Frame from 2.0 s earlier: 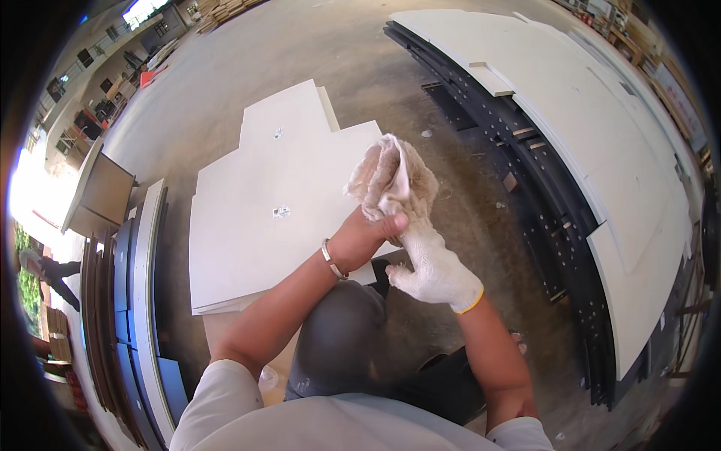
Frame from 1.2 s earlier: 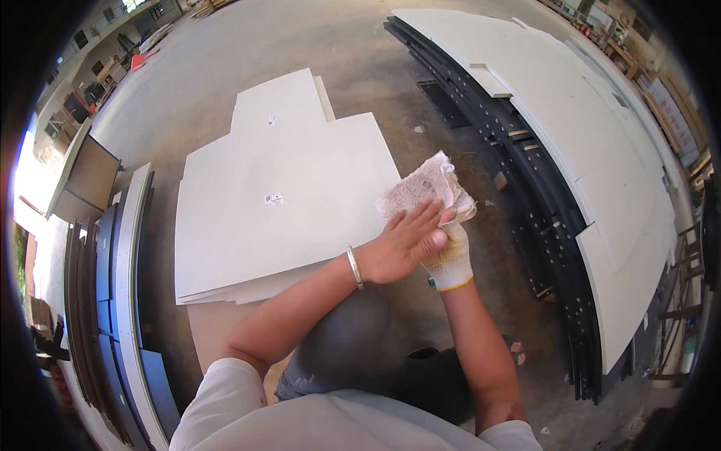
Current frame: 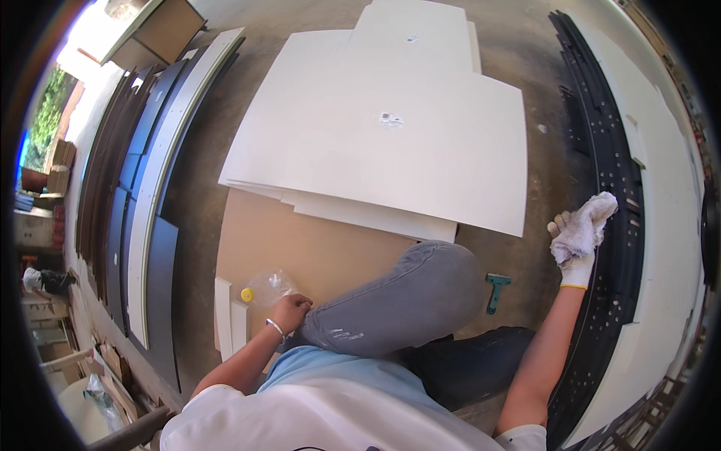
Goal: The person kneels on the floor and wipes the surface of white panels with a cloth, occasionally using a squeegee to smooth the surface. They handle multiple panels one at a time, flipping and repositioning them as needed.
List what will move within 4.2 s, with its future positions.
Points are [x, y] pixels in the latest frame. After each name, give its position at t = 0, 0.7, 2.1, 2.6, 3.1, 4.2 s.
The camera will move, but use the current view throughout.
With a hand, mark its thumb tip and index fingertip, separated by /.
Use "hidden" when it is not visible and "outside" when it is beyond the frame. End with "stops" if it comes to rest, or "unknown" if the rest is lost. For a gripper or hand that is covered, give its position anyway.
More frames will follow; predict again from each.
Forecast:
stained pinkish-white cloth: [584, 228] [538, 187] [501, 177] [506, 177] [364, 213] [427, 215]
clear plastic bottle with yellow cap: [268, 289] [270, 274] [430, 132] [302, 195] [248, 257] [258, 246]
left hand: [306, 303]/[306, 302] [289, 274]/[258, 268] [428, 141]/[443, 139] [305, 212]/[287, 200] [256, 268]/[241, 264] [362, 116]/[353, 94]
right hand: [594, 226]/[580, 210] [557, 201]/[540, 181] [520, 185]/[505, 167] [518, 191]/[504, 172] [389, 232]/[369, 217] [442, 237]/[430, 217]

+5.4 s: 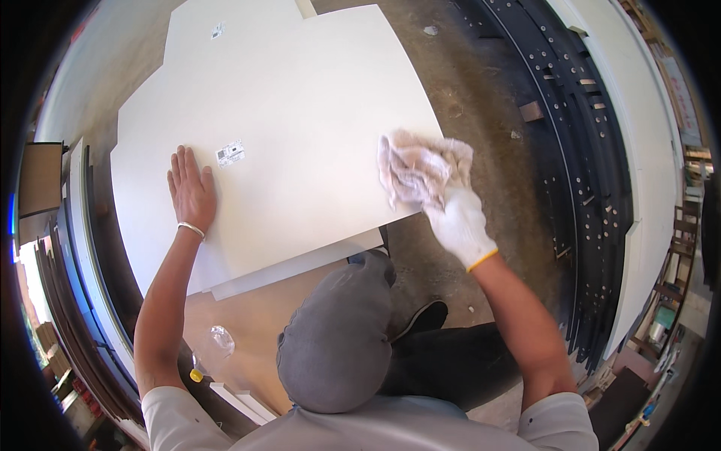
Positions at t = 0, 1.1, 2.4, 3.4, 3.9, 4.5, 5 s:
stained pinkish-white cloth: [419, 169] [399, 121] [283, 34] [393, 164] [348, 208] [370, 42] [245, 49]
right hand: [420, 188]/[423, 164] [404, 130]/[401, 103] [294, 32]/[305, 22] [376, 197]/[379, 174] [351, 242]/[350, 215] [361, 67]/[373, 52] [249, 61]/[256, 50]

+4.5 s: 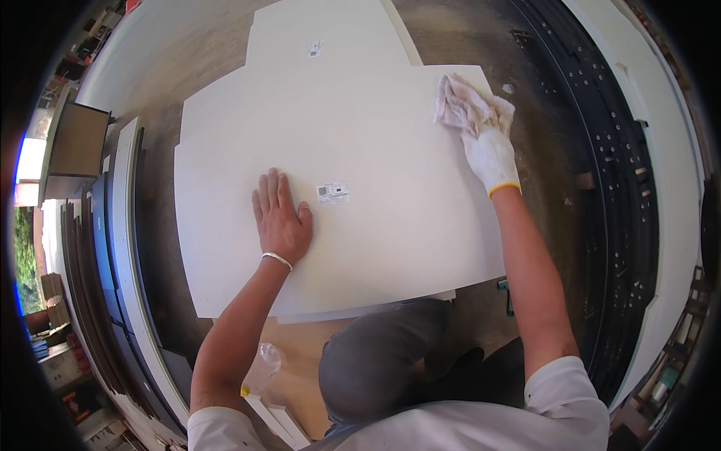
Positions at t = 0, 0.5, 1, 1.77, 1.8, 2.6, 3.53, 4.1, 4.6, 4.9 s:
stained pinkish-white cloth: [471, 105] [344, 77] [242, 114] [208, 170] [202, 175] [545, 201] [536, 147] [478, 167] [417, 268] [491, 171]
large white panel with label: [336, 189] [336, 189] [336, 189] [336, 189] [336, 189] [338, 174] [378, 147] [375, 143] stops
left hand: [299, 205]/[280, 174] [306, 207]/[284, 176] [310, 205]/[287, 175] [316, 203]/[294, 173] [315, 203]/[295, 173] [214, 236]/[198, 235] [307, 298]/[314, 323] [320, 301]/[331, 305] [314, 304]/[326, 308] [314, 305]/[325, 312]
right hand: [461, 129]/[470, 114] [349, 92]/[353, 80] [243, 127]/[249, 109] [217, 178]/[227, 163] [216, 174]/[226, 162] [570, 209]/[550, 182] [532, 162]/[531, 140] [463, 199]/[451, 169] [430, 291]/[411, 271] [484, 208]/[476, 188]

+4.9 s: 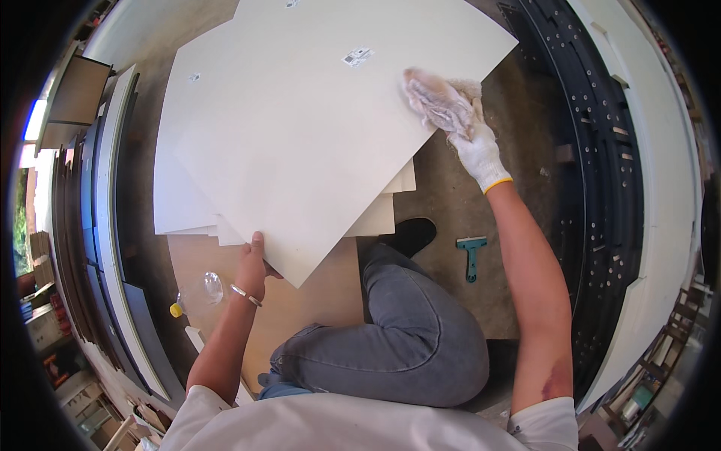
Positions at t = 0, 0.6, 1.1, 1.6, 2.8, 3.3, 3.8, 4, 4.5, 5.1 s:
stained pinkish-white cloth: [439, 101] [447, 104] [404, 152] [443, 98] [431, 86] [437, 94] [473, 66] [488, 53] [466, 77] [386, 167]
left hand: [255, 230]/[268, 242] [252, 236]/[265, 252] [253, 234]/[265, 252] [253, 236]/[265, 253] stops
right hand: [431, 139]/[423, 118] [443, 127]/[436, 95] [403, 186]/[391, 155] [448, 135]/[442, 106] [441, 111]/[434, 86] [457, 106]/[455, 81] [476, 80]/[483, 64] [487, 73]/[497, 68] [467, 90]/[464, 75] [398, 181]/[388, 162]

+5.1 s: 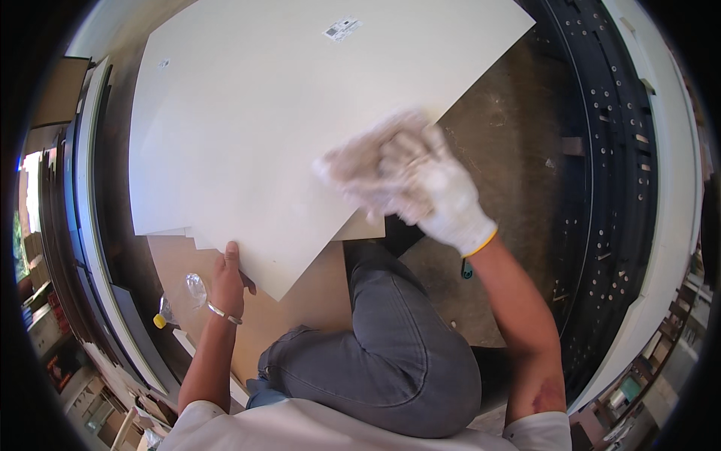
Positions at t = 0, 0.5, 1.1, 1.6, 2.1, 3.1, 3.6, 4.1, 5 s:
stained pinkish-white cloth: [375, 166] [310, 267] [282, 275] [387, 182] [266, 290] [275, 193] [263, 262] [263, 247] [298, 206]
large white panel with label: [320, 65] [319, 71] [316, 73] [314, 76] [317, 75] [313, 71] [317, 57] [319, 49] [323, 60]
left hand: [229, 239]/[247, 260] [232, 234]/[248, 252] [226, 216]/[242, 238] [232, 215]/[246, 240] [237, 213]/[247, 236] [241, 217]/[255, 241] [237, 212]/[247, 233] [223, 213]/[236, 231] [228, 211]/[243, 222]
right hand: [389, 183]/[378, 159] [341, 286]/[315, 279] [304, 292]/[283, 278] [404, 204]/[391, 189] [284, 296]/[257, 296] [284, 215]/[264, 209] [290, 277]/[268, 262] [285, 257]/[267, 246] [311, 229]/[317, 209]

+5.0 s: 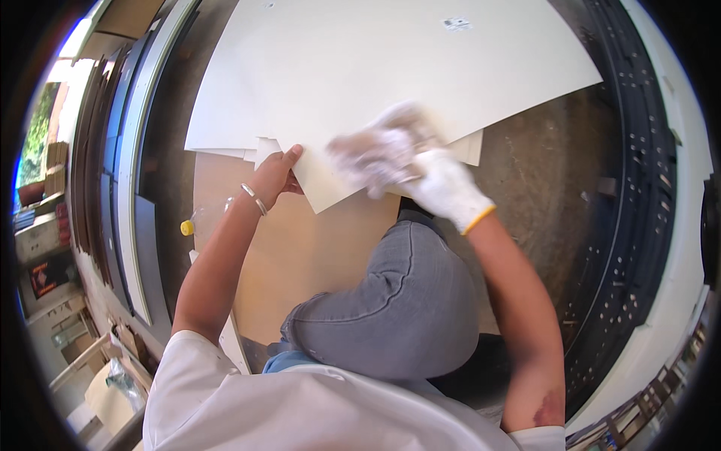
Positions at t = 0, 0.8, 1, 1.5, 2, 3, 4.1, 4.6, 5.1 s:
stained pinkish-white cloth: [381, 150] [578, 176] [550, 158] [522, 166] [539, 124] [543, 100] [554, 145] [451, 142] [431, 140]
clear plastic bottle with yellow cap: [212, 218] [212, 218] [212, 218] [212, 218] [212, 218] [212, 218] [212, 222] [246, 169] [253, 152]
large white panel with label: [426, 45] [410, 51] [410, 51] [409, 53] [418, 52] [424, 36] [416, 30] stops
left hand: [299, 145]/[306, 163] [333, 201]/[339, 174] [309, 178]/[311, 153] [328, 157]/[323, 157] [348, 204]/[350, 196] [441, 199]/[444, 218] [239, 213]/[213, 213] [263, 161]/[251, 142] [290, 138]/[310, 117]
right hand: [389, 171]/[394, 160] [604, 209]/[595, 179] [582, 178]/[567, 152] [555, 165]/[550, 145] [544, 126]/[543, 115] [547, 105]/[542, 92] [576, 165]/[568, 137] [483, 147]/[467, 126] [472, 137]/[439, 118]

